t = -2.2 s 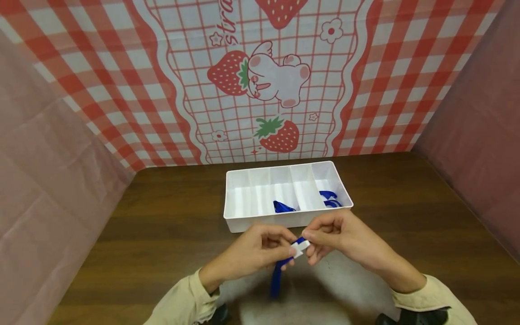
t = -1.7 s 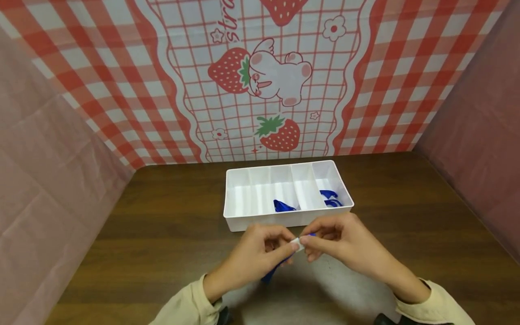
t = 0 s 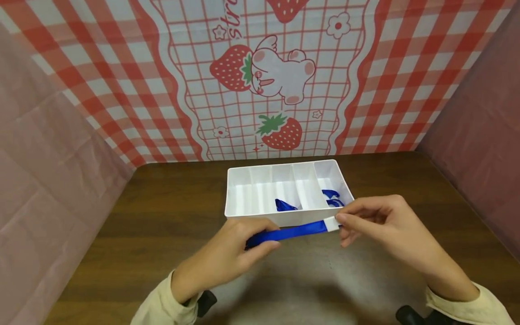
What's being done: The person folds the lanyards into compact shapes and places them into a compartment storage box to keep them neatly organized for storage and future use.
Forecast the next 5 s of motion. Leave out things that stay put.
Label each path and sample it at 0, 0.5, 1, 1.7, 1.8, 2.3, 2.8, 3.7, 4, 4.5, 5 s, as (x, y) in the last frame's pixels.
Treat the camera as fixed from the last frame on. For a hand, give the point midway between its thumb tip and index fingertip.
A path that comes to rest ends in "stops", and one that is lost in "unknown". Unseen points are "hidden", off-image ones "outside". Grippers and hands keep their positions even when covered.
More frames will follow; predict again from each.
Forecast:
blue lanyard with white clip: (286, 234) (287, 227) (288, 231) (291, 223) (291, 222) (292, 227) (288, 242) (284, 244) (288, 255) (298, 257) (289, 257)
left hand: (285, 241) (275, 231) (272, 239) (260, 237) (258, 234) (254, 247) (249, 266) (282, 242) (290, 256) (294, 264) (290, 251)
right hand: (343, 220) (354, 212) (358, 209) (363, 203) (364, 202) (358, 204) (345, 214) (317, 233) (302, 248) (292, 260) (296, 253)

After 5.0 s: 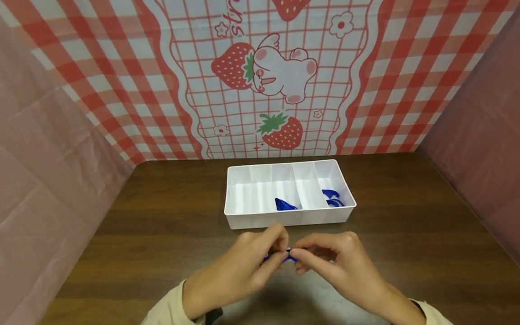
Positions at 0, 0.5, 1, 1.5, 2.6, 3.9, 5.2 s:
blue lanyard with white clip: (289, 256) (294, 253) (292, 245) (295, 239) (296, 242) (302, 253) (288, 250)
left hand: (291, 251) (295, 251) (290, 249) (278, 245) (274, 252) (291, 276) (294, 240)
right hand: (296, 253) (297, 254) (317, 239) (322, 236) (325, 235) (314, 244) (297, 248)

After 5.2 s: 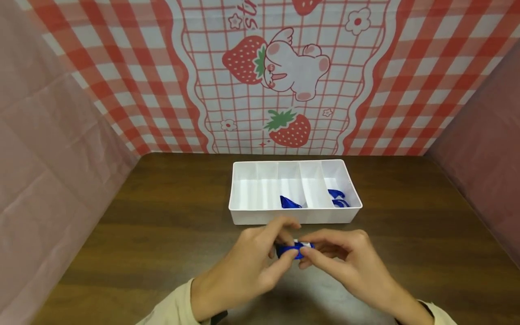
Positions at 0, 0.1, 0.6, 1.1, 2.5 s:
blue lanyard with white clip: (297, 249) (299, 247) (298, 248) (305, 236) (243, 203)
left hand: (304, 240) (302, 232) (298, 245) (287, 229) (267, 230)
right hand: (306, 247) (310, 244) (311, 250) (320, 242) (253, 197)

